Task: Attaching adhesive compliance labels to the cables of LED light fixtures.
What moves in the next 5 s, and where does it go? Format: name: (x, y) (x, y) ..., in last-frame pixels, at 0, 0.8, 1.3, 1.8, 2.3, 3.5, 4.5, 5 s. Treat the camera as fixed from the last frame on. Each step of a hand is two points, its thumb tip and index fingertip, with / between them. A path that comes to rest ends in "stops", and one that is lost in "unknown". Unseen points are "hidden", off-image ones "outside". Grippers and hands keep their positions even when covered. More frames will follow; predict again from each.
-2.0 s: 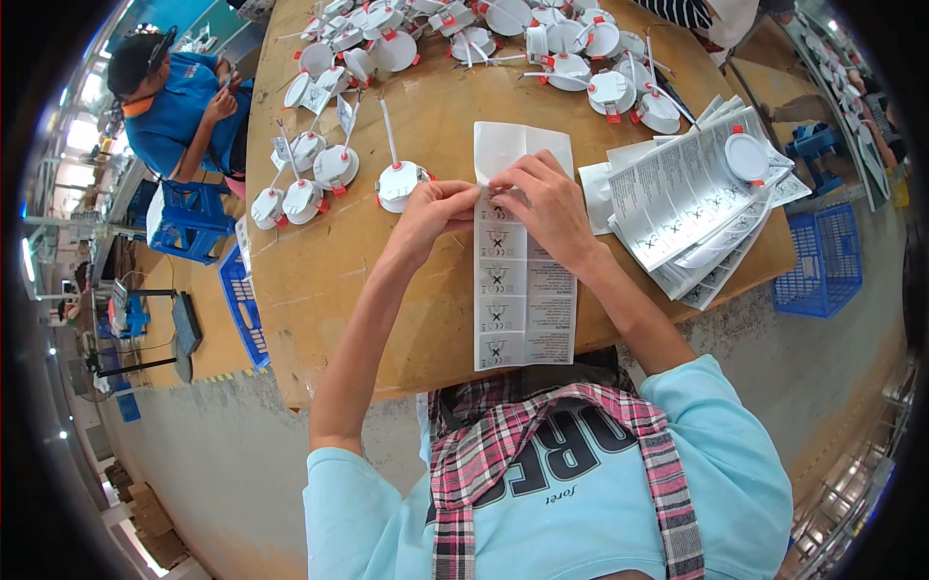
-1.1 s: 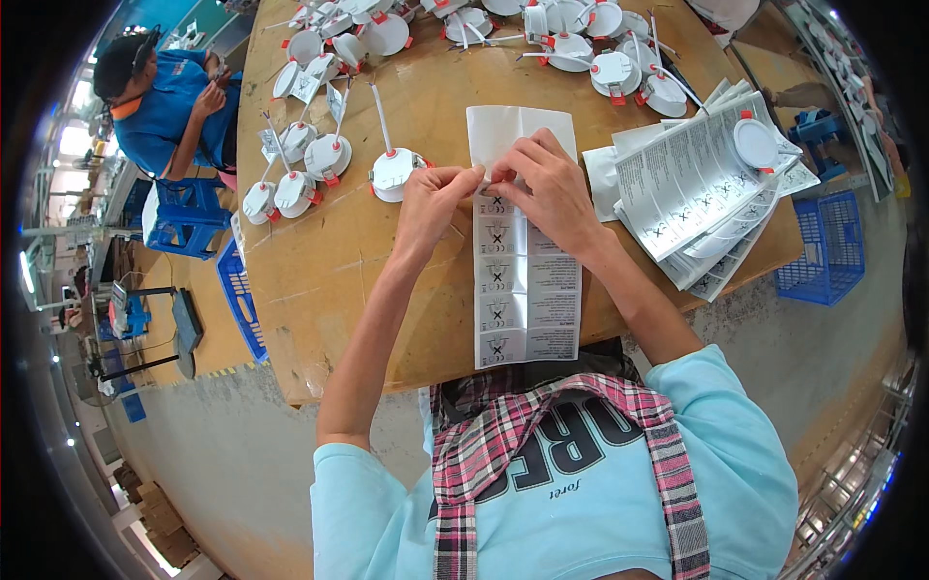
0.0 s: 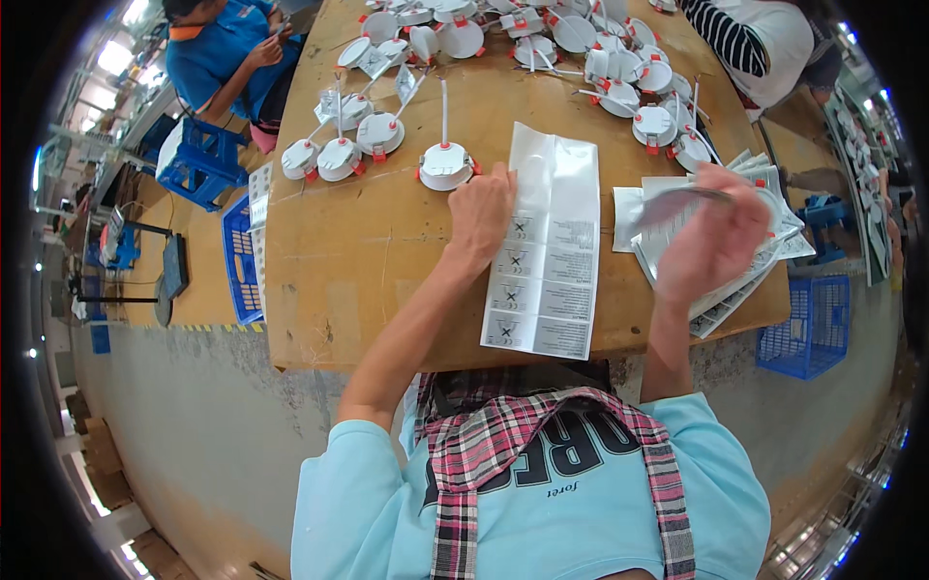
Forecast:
white round LED downlight with cable and red clips: (446, 167) (446, 167) (455, 175) (470, 229) stops
silver compliance label: (679, 200) (483, 161) (534, 143) (485, 165) (484, 167) (476, 159) stops
long backing sheet of silver labels: (547, 242) (563, 262) stops
left hand: (513, 173)/(499, 187) (484, 170)/(489, 162) (474, 187)/(445, 150) (411, 145)/(429, 143) (420, 133)/(466, 143) (458, 149)/(459, 150) stops
right hand: (707, 191)/(717, 187) (524, 164)/(540, 127) (532, 134)/(536, 132) (498, 156)/(500, 156) (499, 153)/(502, 159) (497, 153)/(497, 152) (503, 147)/(500, 145) (504, 147)/(501, 145)

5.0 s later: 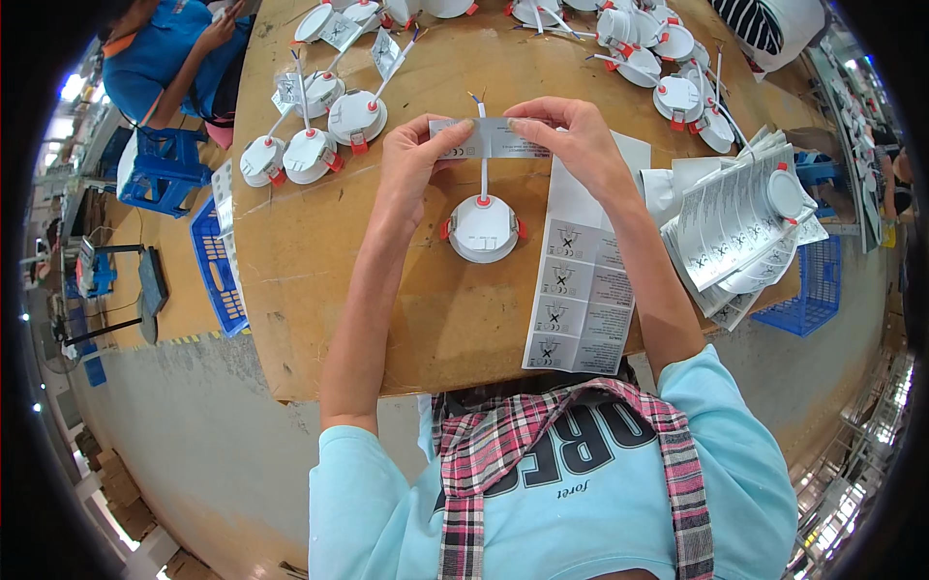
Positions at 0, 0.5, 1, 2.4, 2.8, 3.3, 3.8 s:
silver compliance label: (489, 138) (487, 139) (486, 140) (492, 142) (493, 145) (478, 150) (469, 170)
left hand: (463, 124)/(466, 129) (459, 124)/(464, 129) (458, 125)/(466, 128) (483, 126)/(489, 129) (487, 129)/(490, 132) (443, 114)/(456, 102) (500, 142)/(519, 137)
right hand: (517, 126)/(510, 122) (513, 127)/(506, 122) (513, 129)/(506, 124) (504, 135)/(503, 135) (505, 139)/(506, 141) (505, 155)/(508, 145) (509, 174)/(509, 159)

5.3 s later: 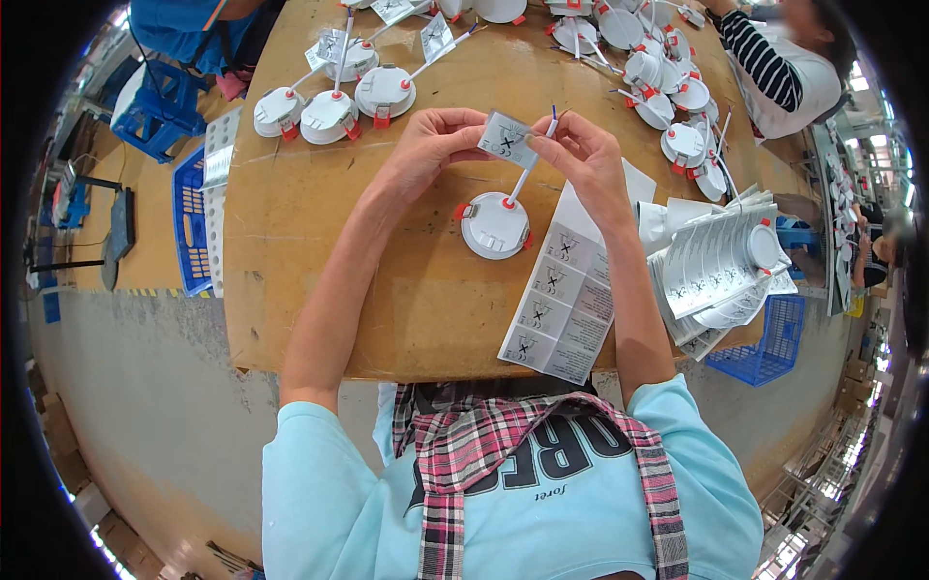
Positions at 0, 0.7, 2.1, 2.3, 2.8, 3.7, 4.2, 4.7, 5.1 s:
silver compliance label: (508, 141) (509, 138) (511, 138) (510, 137) (510, 138) (502, 141) (508, 137) (510, 141) (527, 145)
left hand: (485, 128)/(498, 126) (488, 126)/(502, 121) (489, 126)/(503, 122) (488, 126)/(502, 122) (483, 125)/(501, 121) (479, 120)/(494, 134) (486, 121)/(496, 132) (498, 123)/(504, 137) (501, 116)/(505, 127)
right hand: (532, 143)/(534, 140) (537, 136)/(536, 138) (537, 135)/(534, 137) (537, 135)/(535, 138) (535, 135)/(534, 139) (528, 138)/(528, 140) (538, 134)/(546, 95) (526, 144)/(535, 135) (561, 187)/(569, 183)

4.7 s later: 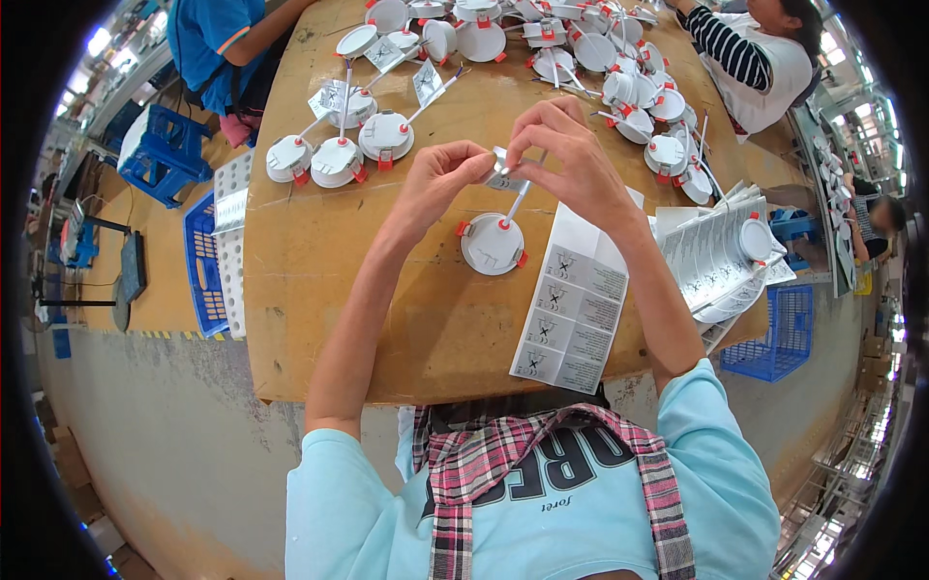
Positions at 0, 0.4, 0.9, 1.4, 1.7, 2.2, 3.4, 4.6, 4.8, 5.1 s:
white round LED downlight with cable and red clips: (492, 244) (493, 236) (496, 251) (496, 247) (495, 248) (497, 246) (500, 264) (473, 231) (500, 244) (501, 239)
silver compliance label: (504, 173) (519, 175) (523, 177) (518, 171) (516, 167) (513, 167) (523, 179) (536, 213) (543, 201) (537, 198)
left hand: (491, 158)/(498, 169) (494, 151)/(499, 160) (501, 153)/(507, 163) (500, 151)/(507, 156) (497, 148)/(506, 149) (493, 147)/(501, 151) (532, 225)/(538, 236) (486, 184)/(482, 186) (504, 205)/(500, 194) (463, 185)/(462, 156)
right hand: (518, 174)/(525, 165) (553, 209)/(559, 205) (557, 201)/(550, 192) (533, 163)/(521, 148) (529, 160)/(513, 128) (530, 165)/(505, 124) (607, 125)/(598, 81) (547, 211)/(554, 209) (554, 199)/(556, 197) (553, 199)/(559, 196)

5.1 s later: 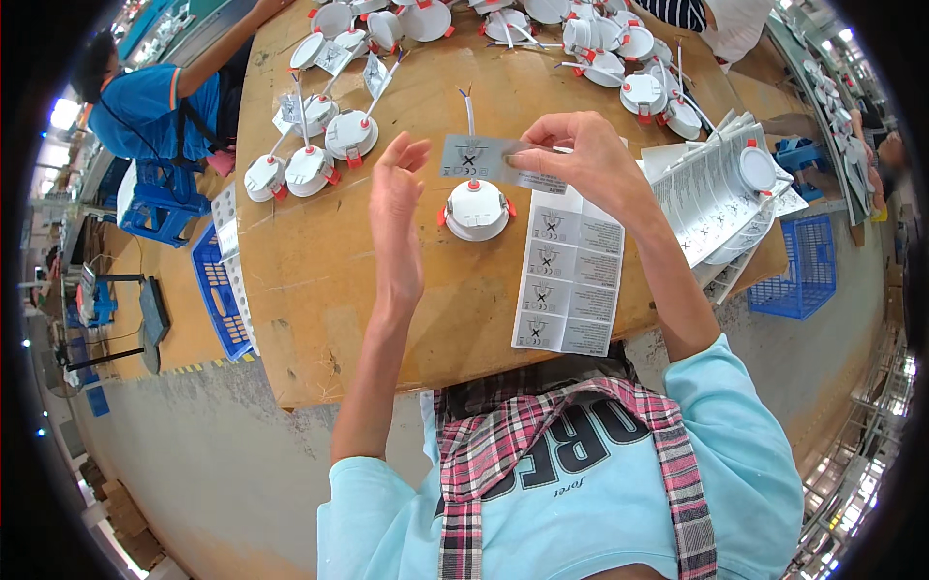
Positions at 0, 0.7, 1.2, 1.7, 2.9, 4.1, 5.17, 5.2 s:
silver compliance label: (502, 162) (472, 136) (473, 132) (474, 133) (475, 134) (479, 134) (464, 159) (463, 157)
left hand: (415, 167)/(417, 138) (454, 129)/(454, 134) (452, 126)/(452, 129) (451, 125)/(453, 127) (454, 126)/(461, 124) (452, 119)/(455, 120) (480, 132)/(497, 134) (480, 130)/(495, 133)
right hand: (517, 160)/(527, 156) (493, 127)/(497, 129) (491, 124)/(493, 123) (490, 124)/(492, 120) (499, 114)/(500, 118) (479, 122)/(489, 126) (482, 151)/(488, 139) (481, 151)/(489, 138)

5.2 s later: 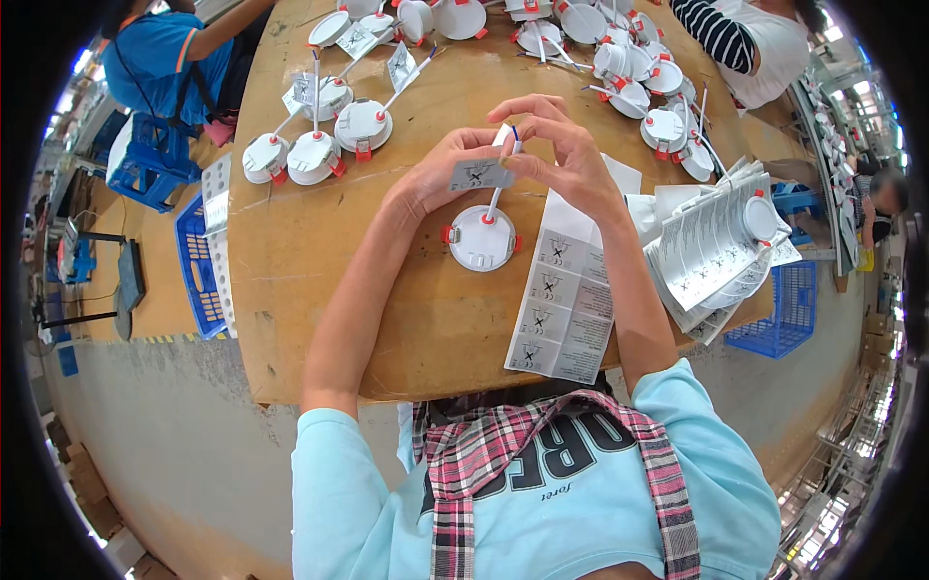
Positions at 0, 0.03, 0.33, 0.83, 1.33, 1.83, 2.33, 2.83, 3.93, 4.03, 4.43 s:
white round LED downlight with cable and red clips: (482, 238) (482, 237) (482, 232) (484, 225) stops
silver compliance label: (482, 171) (482, 169) (481, 149) (487, 140) stops
left hand: (502, 146)/(517, 150) (502, 144)/(516, 148) (482, 143)/(496, 130) (471, 137)/(487, 129) (466, 133)/(487, 128) (468, 135)/(488, 128) (466, 141)/(487, 128) (468, 144)/(488, 126) (470, 125)/(477, 122) (470, 122)/(476, 121) (469, 117)/(474, 122)
right hand: (505, 168)/(512, 156) (504, 168)/(513, 155) (501, 157)/(515, 144) (507, 135)/(516, 136) (513, 129)/(517, 132) (514, 128)/(519, 130) (514, 126)/(518, 132) (514, 126)/(519, 132) (507, 128)/(513, 112) stops

